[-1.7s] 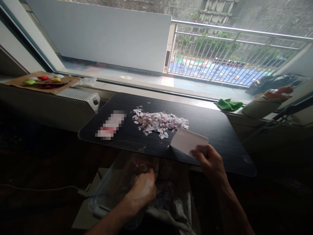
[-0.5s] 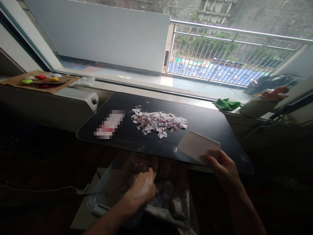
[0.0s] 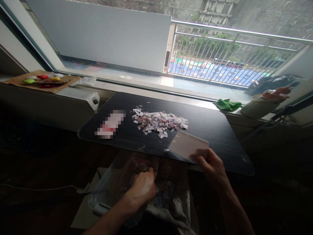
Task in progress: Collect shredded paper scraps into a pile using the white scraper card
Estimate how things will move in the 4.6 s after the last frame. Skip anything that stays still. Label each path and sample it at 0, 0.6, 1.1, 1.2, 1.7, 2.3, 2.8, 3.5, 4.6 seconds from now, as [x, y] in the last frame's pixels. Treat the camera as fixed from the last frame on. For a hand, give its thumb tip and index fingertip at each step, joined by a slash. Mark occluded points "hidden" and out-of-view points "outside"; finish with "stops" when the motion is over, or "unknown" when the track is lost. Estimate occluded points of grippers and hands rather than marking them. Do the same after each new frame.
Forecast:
white scraper card: [188, 146] [190, 148] [181, 141] [176, 143] [182, 142] [175, 146] [173, 144] [169, 149] [187, 137]
clear plastic bin: [122, 187] [122, 187] [124, 186] [124, 187] [125, 188] [125, 189] [126, 187] [124, 188] [109, 184]
left hand: [150, 184]/[152, 175] [151, 183]/[152, 176] [150, 185]/[152, 174] [149, 186]/[151, 172] [151, 189]/[153, 172] [152, 191]/[154, 170] [151, 189]/[153, 169] [151, 187]/[153, 171] [138, 179]/[141, 174]
right hand: [198, 153]/[199, 152] [198, 154]/[198, 152] [187, 148]/[188, 147] [184, 148]/[184, 147] [187, 151]/[189, 150] [179, 156]/[180, 154] [177, 154]/[178, 153] [178, 155]/[179, 155] [194, 142]/[194, 142]

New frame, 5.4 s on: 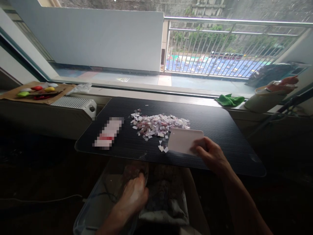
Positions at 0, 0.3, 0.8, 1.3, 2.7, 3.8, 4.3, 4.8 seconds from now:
white scraper card: [185, 141] [194, 138] [201, 139] [205, 142] [205, 142] hidden hidden [195, 141]
clear plastic bin: [112, 198] [112, 198] [111, 197] [111, 198] [118, 199] [122, 185] [123, 185] [116, 192]
left hand: [142, 188]/[144, 183] [142, 187]/[144, 183] [143, 187]/[144, 184] [142, 188]/[144, 184] [145, 197]/[147, 178] [139, 191]/[141, 173] [141, 192]/[143, 174] [142, 191]/[144, 174]
right hand: [193, 147]/[192, 145] [203, 144]/[202, 142] [197, 144]/[196, 138] [179, 146]/[178, 142] [179, 139]/[177, 136] unknown

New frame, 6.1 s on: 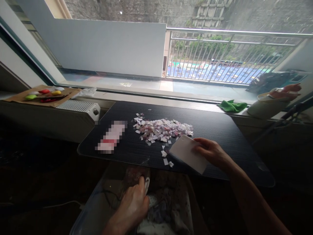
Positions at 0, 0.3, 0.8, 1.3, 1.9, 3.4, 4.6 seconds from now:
white scraper card: [188, 153] [186, 154] [186, 158] [184, 154] [179, 163] [177, 162] [187, 148]
clear plastic bin: [112, 202] [111, 202] [111, 204] [110, 205] [110, 207] [124, 212] [115, 207]
small cluster of paper scraps: [166, 159] [166, 159] [166, 162] [164, 161] [161, 169] hidden hidden
left hand: [142, 195]/[143, 180] [142, 195]/[143, 181] [142, 194]/[143, 182] [142, 195]/[144, 183] [142, 195]/[144, 185] [154, 207]/[155, 183] [146, 199]/[147, 181]
right hand: [195, 148]/[190, 143] [192, 149]/[186, 144] [191, 152]/[185, 147] [189, 148]/[184, 144] [185, 155]/[178, 151] [184, 154]/[177, 148] [192, 143]/[186, 136]

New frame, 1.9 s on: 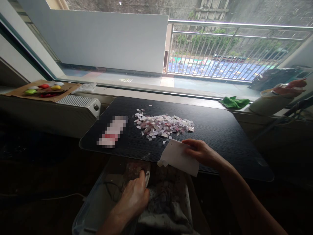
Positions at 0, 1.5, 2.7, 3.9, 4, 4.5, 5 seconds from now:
white scraper card: [179, 157] [177, 155] [187, 143] [177, 136] [176, 134] [178, 139] [179, 148]
clear plastic bin: [112, 199] [125, 203] [117, 199] stops
left hand: [143, 188]/[144, 178] [155, 200]/[156, 177] [147, 192]/[148, 175] stops
right hand: [185, 150]/[179, 146] [184, 149]/[178, 144] [193, 138]/[187, 132] [185, 134]/[177, 130] [184, 133]/[175, 129] [188, 138]/[180, 135] [190, 147]/[182, 144]

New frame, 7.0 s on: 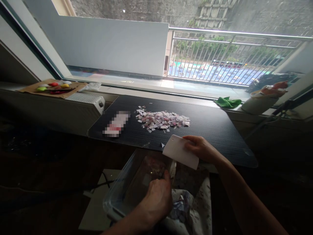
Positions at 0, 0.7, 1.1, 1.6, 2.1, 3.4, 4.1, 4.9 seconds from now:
white scraper card: [181, 151] [179, 130] [178, 134] [174, 143] [173, 139] [175, 130] [180, 136] [182, 136]
clear plastic bin: [139, 187] [111, 183] [114, 179] [114, 180] [115, 181] [115, 178] stops
left hand: [165, 195]/[166, 171] [138, 175]/[140, 167] [141, 171]/[143, 166] [141, 172]/[143, 167] [141, 172]/[143, 165] stops
right hand: [188, 143]/[182, 138] [185, 126]/[181, 121] [183, 129]/[178, 127] [179, 136]/[173, 133] [177, 134]/[172, 131] [182, 128]/[175, 123] [184, 132]/[179, 128] [186, 130]/[182, 126]

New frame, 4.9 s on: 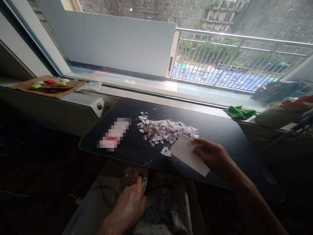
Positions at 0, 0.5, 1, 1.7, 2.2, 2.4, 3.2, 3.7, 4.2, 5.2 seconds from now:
white scraper card: [190, 154] [190, 157] [196, 161] [206, 157] [209, 158] [209, 158] [208, 159] [208, 158] [210, 160] [224, 155]
clear plastic bin: [108, 202] [107, 202] [108, 200] [108, 202] [105, 205] [105, 205] [105, 205] [112, 206] [115, 205] hidden
left hand: [139, 196]/[141, 183] [139, 195]/[141, 183] [139, 195]/[141, 183] [139, 195]/[141, 186] [140, 195]/[141, 187] [140, 195]/[142, 187] [140, 195]/[141, 189] [146, 199]/[146, 182] [147, 203]/[150, 189] unknown
right hand: [195, 148]/[190, 141] [198, 149]/[191, 142] [203, 153]/[196, 146] [201, 152]/[196, 147] [176, 157]/[173, 157] [176, 158]/[172, 159] [204, 156]/[208, 147] [205, 164]/[212, 150] [214, 155]/[214, 152] [229, 159]/[227, 149]

